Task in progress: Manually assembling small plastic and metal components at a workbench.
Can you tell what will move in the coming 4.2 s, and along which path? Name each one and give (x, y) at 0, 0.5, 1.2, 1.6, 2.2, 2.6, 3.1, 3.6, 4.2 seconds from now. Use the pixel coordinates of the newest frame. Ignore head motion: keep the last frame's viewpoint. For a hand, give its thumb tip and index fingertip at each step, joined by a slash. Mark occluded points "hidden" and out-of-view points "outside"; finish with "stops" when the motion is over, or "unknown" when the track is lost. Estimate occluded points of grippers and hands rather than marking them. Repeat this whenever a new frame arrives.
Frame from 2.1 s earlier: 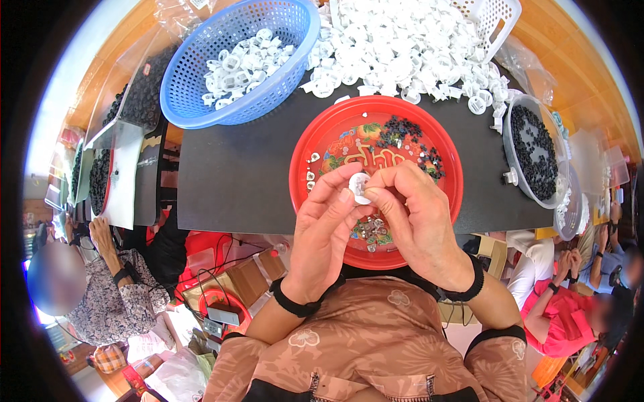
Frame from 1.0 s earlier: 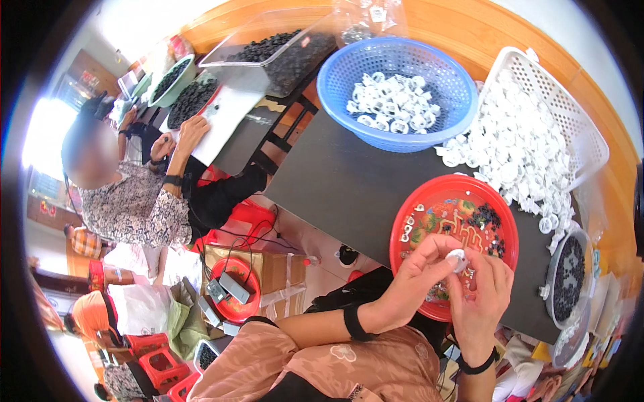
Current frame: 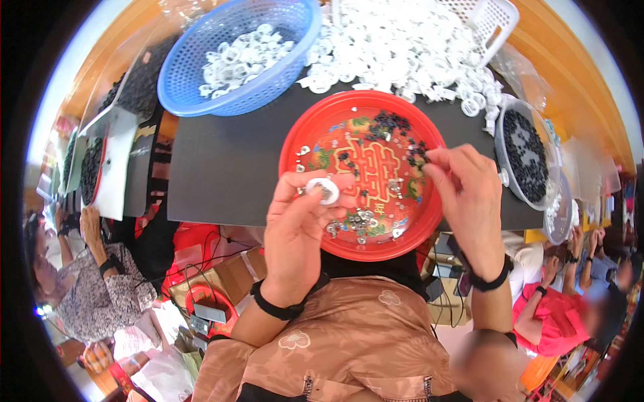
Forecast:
white round plastic housing: (322, 191) (313, 190) (322, 193) (328, 195) (342, 191) (332, 194) hidden hidden (362, 191)
small black plastic piece: hidden hidden hidden hidden (373, 178) (359, 188) (356, 191) (355, 193) (364, 189)
left hand: (315, 193)/(322, 178) (301, 191)/(314, 176) (312, 192)/(323, 177) (319, 191)/(329, 181) (361, 192)/(364, 180) (349, 193)/(353, 189) (342, 189)/(349, 199) (340, 188)/(353, 200) (348, 183)/(369, 167)
right hand: (431, 172)/(436, 160) (427, 172)/(424, 166) (434, 146)/(429, 143) (422, 138)/(422, 141) (392, 188)/(399, 183) (379, 197)/(384, 193) (375, 200)/(373, 189) (371, 204)/(373, 193) (376, 196)/(385, 189)

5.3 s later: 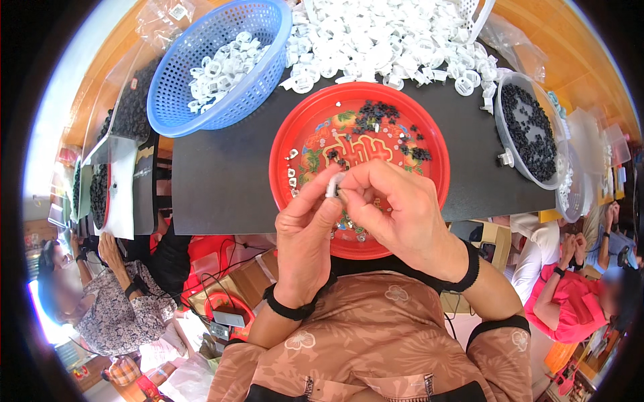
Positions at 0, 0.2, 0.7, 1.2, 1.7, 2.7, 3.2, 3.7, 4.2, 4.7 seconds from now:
white round plastic housing: (334, 186) (335, 189) (336, 188) (337, 192) (311, 164) hidden hidden hidden hidden hidden
white round plastic housing: (506, 159) (506, 159) (506, 159) (506, 159) (506, 159) (472, 178) (377, 202) (370, 189) (325, 192) (310, 186)
left hand: (338, 202)/(332, 166) (338, 205)/(333, 171) (341, 200)/(334, 166) (346, 204)/(338, 167) (293, 165)/(302, 133) (360, 207)/(369, 186) (366, 206)/(366, 184) (367, 208)/(362, 168) (318, 199)/(321, 166) (282, 180)/(312, 161)
right hand: (350, 199)/(360, 190) (353, 197)/(361, 191) (351, 203)/(359, 193) (352, 206)/(359, 196) (434, 178)/(438, 165) (472, 184)/(467, 158) (393, 193)/(382, 178) (384, 183)/(376, 185) (350, 236)/(346, 242) (406, 169)/(400, 161)

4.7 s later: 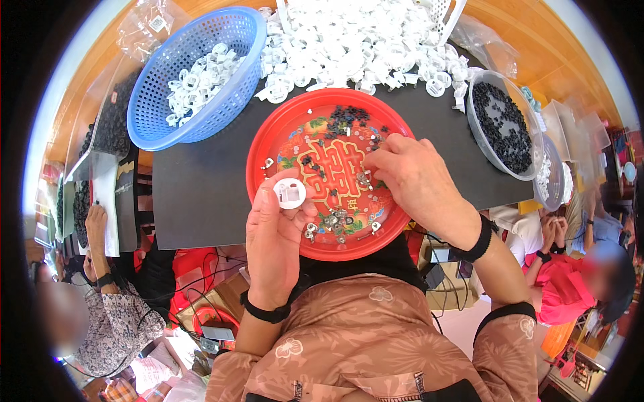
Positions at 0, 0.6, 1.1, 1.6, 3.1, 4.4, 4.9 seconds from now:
white round plastic housing: (289, 193) (325, 203) (311, 209) hidden hidden (331, 196) (332, 198)
small metal clip: hidden (344, 183) (337, 196) (333, 197) hidden (336, 198) (333, 199)
left hand: (262, 189)/(290, 168) (322, 196)/(333, 184) (330, 204)/(329, 192) (325, 206)/(321, 200) (333, 210)/(332, 204) (308, 194)/(333, 173) (308, 193)/(331, 172)
right hand: (382, 171)/(376, 164) (367, 179)/(360, 173) (354, 196)/(348, 187) (347, 197)/(340, 185) (362, 200)/(359, 191) (355, 212)/(347, 199) (354, 212)/(343, 193)

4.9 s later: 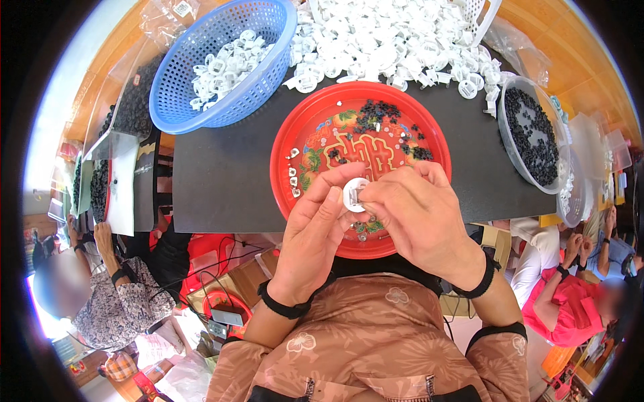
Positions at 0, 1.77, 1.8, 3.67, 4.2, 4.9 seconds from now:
small black plastic piece: hidden hidden hidden (387, 148) (361, 182) (360, 187)
left hand: (332, 188)/(356, 168) (348, 199)/(351, 179) (348, 199)/(351, 179) (345, 189)/(355, 177) (346, 187)/(359, 178) (349, 191)/(352, 185)
right hand: (377, 211)/(367, 191) (360, 213)/(368, 186) (360, 212)/(368, 186) (398, 148)/(401, 148) (385, 186)/(374, 177) (381, 193)/(375, 181)

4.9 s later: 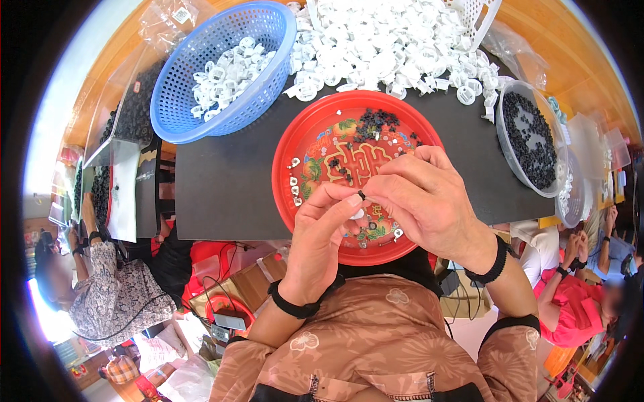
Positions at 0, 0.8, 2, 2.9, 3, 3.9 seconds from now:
white round plastic housing: (357, 213) (362, 215) (359, 196) (359, 201) (358, 200) (365, 217)
left hand: (350, 199)/(353, 193) (357, 202)/(364, 195) (336, 185)/(364, 171) (347, 202)/(362, 182) (350, 202)/(362, 182) (351, 207)/(366, 193)
right hand: (381, 201)/(375, 190) (383, 197)/(381, 191) (383, 200)/(388, 193) (372, 215)/(379, 210) (368, 217)/(376, 208) (441, 192)/(444, 186)

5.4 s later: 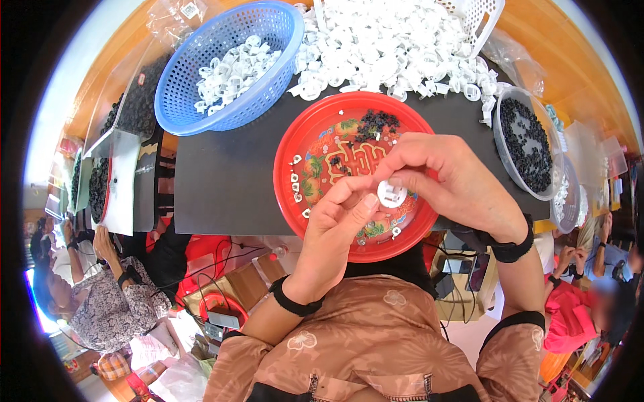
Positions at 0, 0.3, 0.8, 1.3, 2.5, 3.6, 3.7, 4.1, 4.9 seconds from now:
white round plastic housing: (391, 193) (379, 192) (333, 181) (347, 202) (356, 200) (362, 198) (363, 198) (363, 195) (349, 196)
small metal clip: hidden hidden (388, 189) (386, 189) (366, 180) hidden hidden hidden hidden
left hand: (368, 197)/(380, 181) (362, 199)/(367, 181) (324, 187)/(331, 161) (345, 202)/(352, 184) (337, 189)/(354, 178) (337, 186)/(357, 177) (338, 185)/(356, 175) (346, 191)/(353, 175) (345, 195)/(350, 180)
right hand: (395, 178)/(386, 175) (392, 178)/(385, 173) (407, 166)/(407, 157) (400, 189)/(401, 182) (377, 188)/(383, 185) (370, 212)/(369, 179) (367, 218)/(364, 183) (363, 208)/(368, 180) (362, 211)/(360, 178)

